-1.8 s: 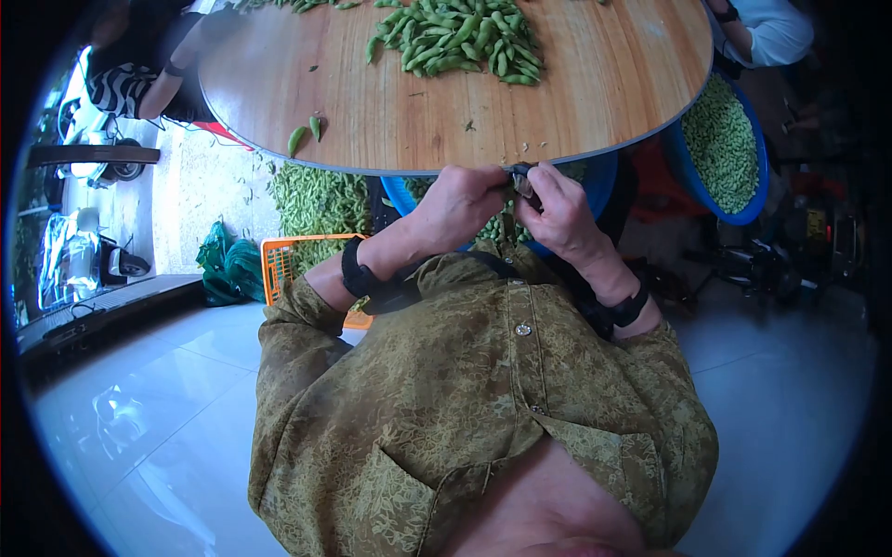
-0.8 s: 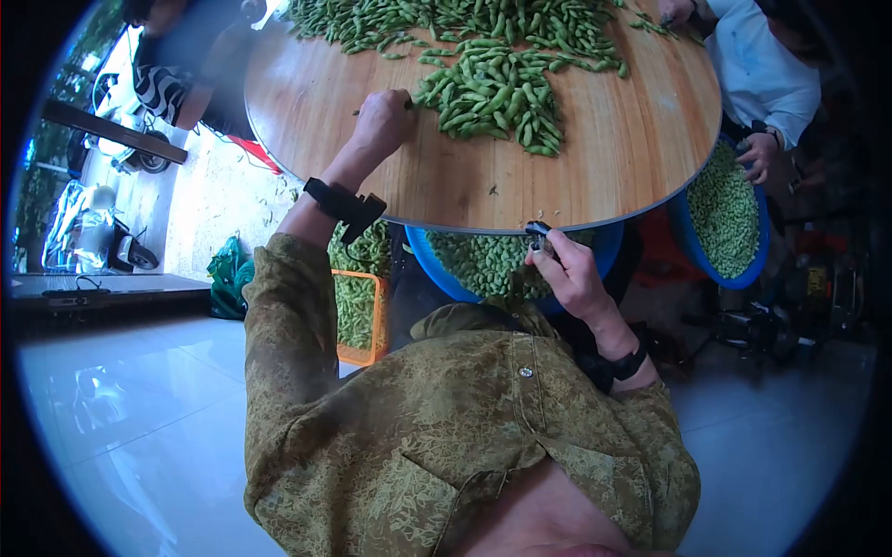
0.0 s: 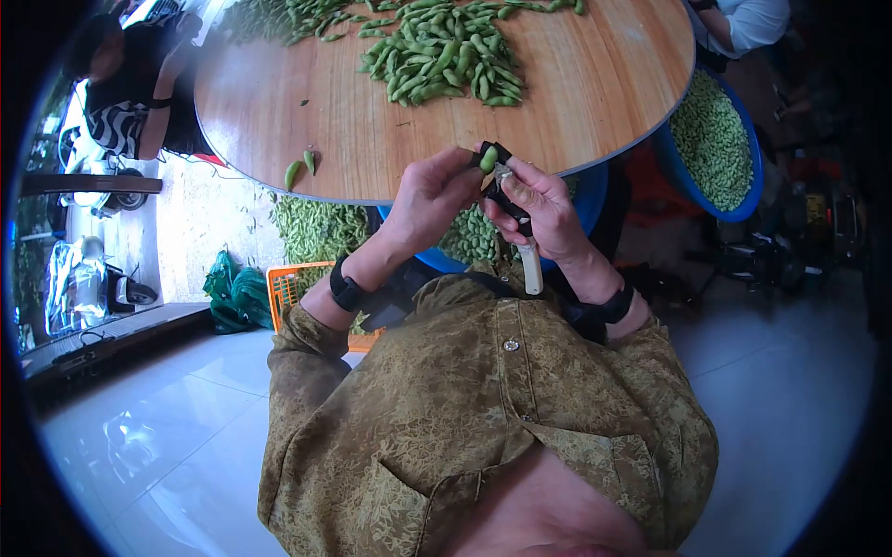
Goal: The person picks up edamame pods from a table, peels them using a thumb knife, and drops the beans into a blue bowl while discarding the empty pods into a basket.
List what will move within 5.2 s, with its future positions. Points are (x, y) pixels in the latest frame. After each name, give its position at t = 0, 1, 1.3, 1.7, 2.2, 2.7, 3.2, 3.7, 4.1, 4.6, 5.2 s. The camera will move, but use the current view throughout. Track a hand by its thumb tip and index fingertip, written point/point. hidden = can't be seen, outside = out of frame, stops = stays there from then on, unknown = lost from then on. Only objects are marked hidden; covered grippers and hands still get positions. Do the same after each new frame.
small white-handled thumb knife: (524, 231) (530, 234) (538, 214) (536, 194) (514, 203) (548, 218) (543, 224) (541, 232) (543, 238) (550, 239) (549, 250)
green edamame pod: (489, 159) (502, 163) (509, 171) (514, 181) hidden hidden hidden hidden hidden hidden hidden
green edamame pod: hidden hidden hidden hidden hidden hidden (517, 151) (507, 164) (508, 180) (511, 176) (502, 186)
left hand: (478, 174)/(486, 171) (492, 181)/(484, 170) (494, 179)/(486, 172) (493, 205)/(497, 193) (366, 186)/(357, 180) (452, 67)/(450, 51) (515, 165)/(517, 162) (500, 177)/(503, 173) (500, 178)/(499, 181) (500, 188)/(507, 172) (502, 199)/(501, 179)
right hand: (510, 176)/(481, 158) (520, 176)/(502, 171) (510, 188)/(509, 157) (509, 192)/(516, 181) (504, 212)/(496, 193) (537, 183)/(521, 172) (538, 166)/(507, 146) (532, 178)/(501, 154) (535, 192)/(505, 178) (543, 186)/(518, 170) (532, 205)/(508, 193)

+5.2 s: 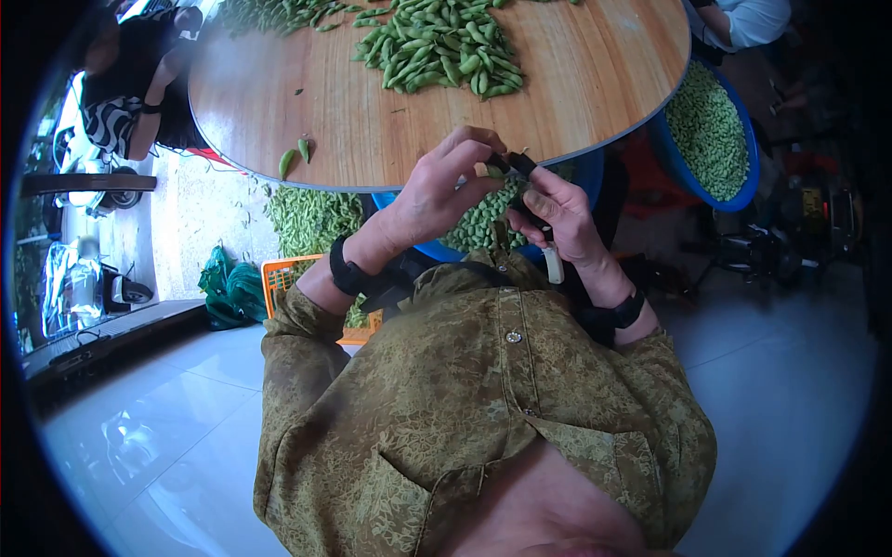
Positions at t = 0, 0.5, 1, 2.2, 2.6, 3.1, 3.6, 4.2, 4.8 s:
small white-handled thumb knife: (546, 234) (542, 237) (537, 231) (534, 202) (511, 204) (532, 204) (524, 210) (523, 213) (537, 220)
green edamame pod: (499, 170) (507, 175) (501, 168) (513, 196) hidden hidden hidden hidden hidden
green edamame pod: hidden hidden hidden hidden hidden (385, 61) (495, 134) (492, 142) (500, 147)
left hand: (498, 182)/(497, 162) (497, 188)/(498, 182) (493, 177)/(495, 172) (473, 210)/(466, 204) (374, 142)/(363, 144) (391, 71)/(382, 67) (479, 142)/(483, 150) (471, 144)/(474, 145) (487, 174)/(480, 150)
right hand: (529, 189)/(505, 177) (529, 187)/(499, 181) (522, 182)/(495, 164) (516, 205)/(520, 200) (501, 212)/(511, 204) (519, 171)/(501, 151) (515, 153)/(486, 132) (514, 154)/(483, 136) (525, 154)/(499, 154)

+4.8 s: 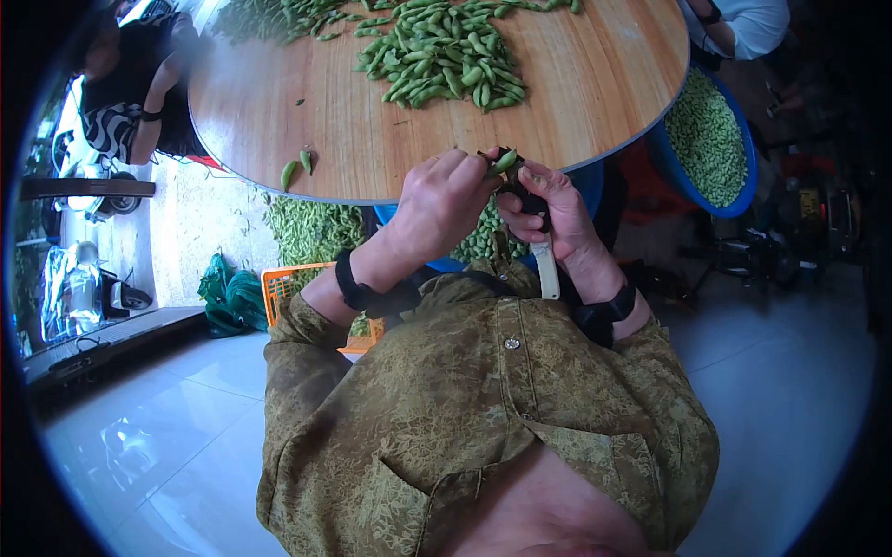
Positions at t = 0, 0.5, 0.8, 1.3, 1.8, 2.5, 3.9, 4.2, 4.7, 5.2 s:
small white-handled thumb knife: (541, 234) (539, 229) (530, 193) (517, 202) (509, 207) (522, 215) (542, 234) (544, 243) (551, 259) (541, 245)
green edamame pod: (505, 162) (506, 164) (507, 182) (501, 203) hidden hidden hidden hidden hidden hidden
short green edamame pod: hidden hidden hidden hidden hidden (455, 119) (453, 154) stops
left hand: (491, 188)/(484, 165) (496, 177)/(499, 180) (496, 200)/(492, 195) (486, 226)/(491, 204) (382, 229)/(373, 229) (432, 125)/(431, 120) (491, 187)/(488, 177) (492, 199)/(485, 184) (507, 199)/(496, 190) (486, 192)/(486, 202)
right hand: (529, 168)/(503, 168) (520, 183)/(512, 174) (515, 189)/(517, 166) (516, 203)/(520, 193) (506, 215)/(509, 199) (508, 162)/(483, 146) (524, 174)/(496, 164) (524, 178)/(499, 169) (541, 188)/(505, 174) (519, 206)/(499, 183)

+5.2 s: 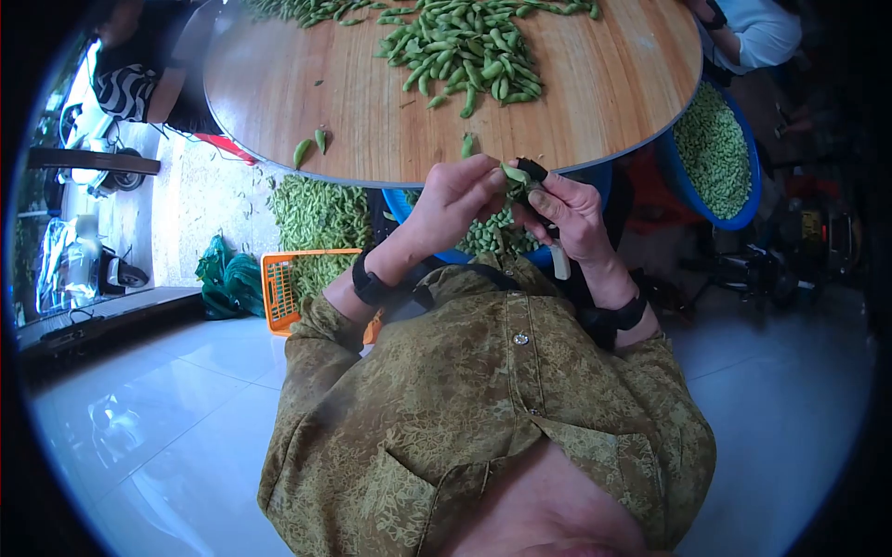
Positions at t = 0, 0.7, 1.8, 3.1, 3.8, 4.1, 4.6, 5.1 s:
small white-handled thumb knife: (552, 234) (551, 195) (525, 203) (543, 234) (565, 243) (543, 218) (552, 205) (543, 203)
short green edamame pod: (468, 143) (468, 143) (468, 143) (512, 172) (533, 210) (520, 207) (536, 203) hidden
left hand: (501, 178)/(500, 189) (517, 195)/(508, 192) (404, 196)/(422, 177) (503, 178)/(501, 176) (518, 203)/(521, 203) (512, 199)/(514, 199) (508, 209)/(502, 216) (440, 218)/(461, 209)
right hand: (533, 194)/(515, 171) (530, 197)/(541, 178) (521, 220)/(520, 204) (528, 187)/(505, 169) (550, 215)/(525, 196) (532, 224)/(515, 197) (538, 215)/(538, 202) (545, 206)/(536, 194)

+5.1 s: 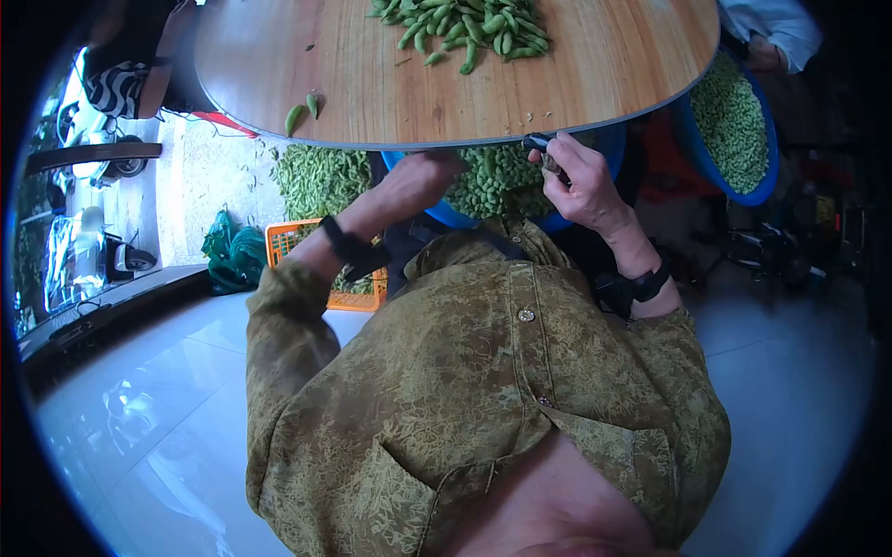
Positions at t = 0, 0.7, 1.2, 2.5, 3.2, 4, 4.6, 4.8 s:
small white-handled thumb knife: (551, 164) (572, 158) (562, 142) (544, 179) (565, 182) (564, 189) (571, 176) (569, 184)
green edamame pod: hidden hidden hidden (500, 103) (521, 122) (532, 112) (533, 141) (541, 148)
left hand: (441, 181)/(463, 172) (481, 164)/(497, 158) (446, 171)/(459, 159) (482, 114)/(487, 114) (496, 122)/(511, 114) (508, 121)/(503, 112) (525, 139)/(527, 130) (537, 144)/(533, 133)
right hand: (553, 168)/(543, 155) (560, 111)/(544, 90) (549, 95)/(536, 81) (526, 117)/(495, 111) (551, 131)/(515, 122) (547, 128)/(525, 130) (548, 133)/(547, 135) (547, 134)/(544, 142)

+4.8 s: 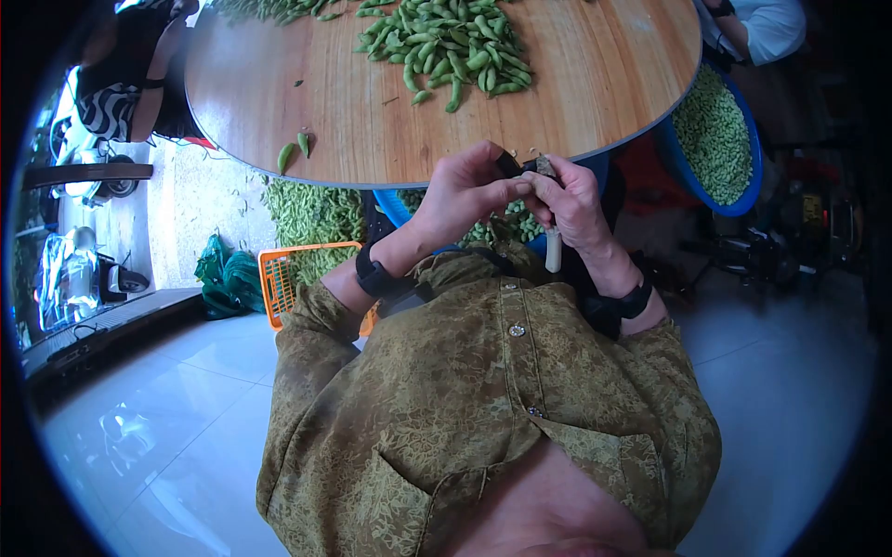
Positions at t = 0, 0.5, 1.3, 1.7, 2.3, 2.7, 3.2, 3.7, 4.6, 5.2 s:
small white-handled thumb knife: (552, 220) (567, 228) (560, 227) (547, 238) (546, 238) (532, 203) (525, 212) (532, 189) (531, 222) (532, 229)
green edamame pod: (525, 187) (527, 197) (509, 167) (511, 178) (508, 181) (511, 193) hidden hidden hidden hidden
short green edamame pod: (421, 97) (421, 97) (421, 97) (421, 97) (421, 97) (421, 97) (421, 97) (414, 93) (494, 158) (496, 160)
left hand: (521, 184)/(517, 172) (516, 188)/(522, 176) (506, 182)/(506, 169) (501, 183)/(504, 181) (496, 180)/(499, 175) (504, 195)/(506, 196) (381, 241)/(376, 240) (409, 114)/(416, 96) (478, 164)/(483, 162) (478, 169)/(476, 159)
right hand: (531, 173)/(528, 180) (549, 181)/(546, 184) (548, 169)/(525, 164) (530, 191)/(506, 176) (522, 196)/(502, 175) (516, 211)/(514, 186) (524, 213)/(526, 203) (521, 199)/(517, 176) (509, 177)/(483, 149) (518, 179)/(490, 151)

